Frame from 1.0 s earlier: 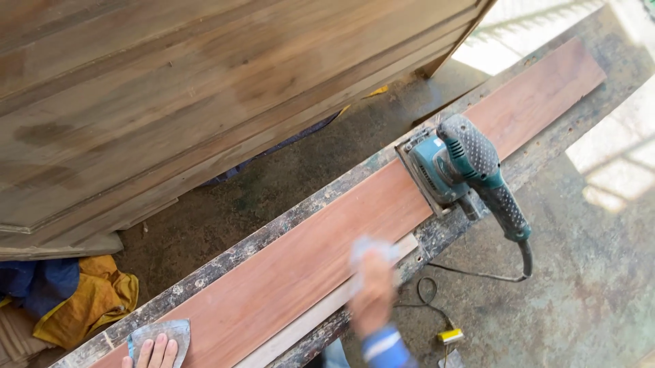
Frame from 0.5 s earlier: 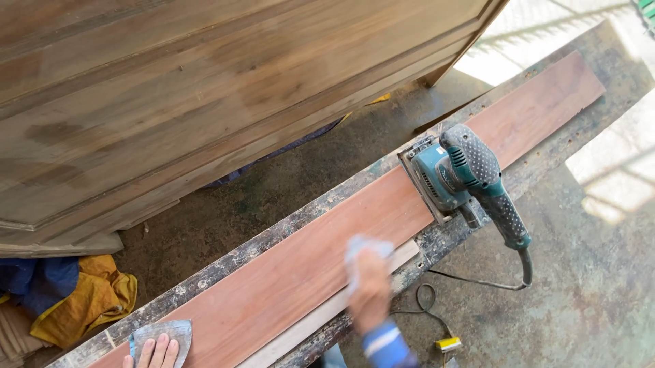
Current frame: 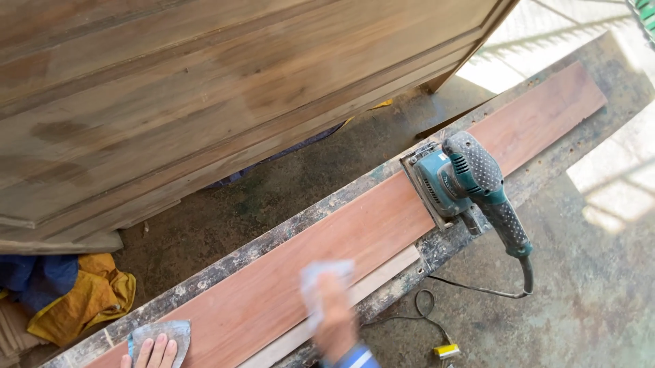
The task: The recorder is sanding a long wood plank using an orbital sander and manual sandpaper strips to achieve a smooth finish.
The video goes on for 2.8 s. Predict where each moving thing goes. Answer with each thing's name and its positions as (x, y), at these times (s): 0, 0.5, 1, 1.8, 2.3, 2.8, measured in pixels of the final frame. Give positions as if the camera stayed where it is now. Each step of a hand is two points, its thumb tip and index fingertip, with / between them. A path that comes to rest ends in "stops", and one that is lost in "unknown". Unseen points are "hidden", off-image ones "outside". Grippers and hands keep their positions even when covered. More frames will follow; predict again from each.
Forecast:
grey-blue worn sandpaper piece: (161, 340) (162, 341) (165, 340) (317, 264) (358, 228) outside
pale blue-white folded sandpaper: (324, 284) (334, 245) (367, 223) (404, 215) (406, 218) (183, 340)
left hand: (178, 354)/(175, 338) (177, 352)/(174, 337) (176, 346)/(175, 334) (308, 280)/(323, 257) (348, 250)/(362, 227) outside
right hand: (319, 293)/(322, 278) (323, 262)/(330, 240) (333, 246)/(333, 225) (393, 225)/(398, 208) (394, 226)/(399, 209) (203, 348)/(196, 319)

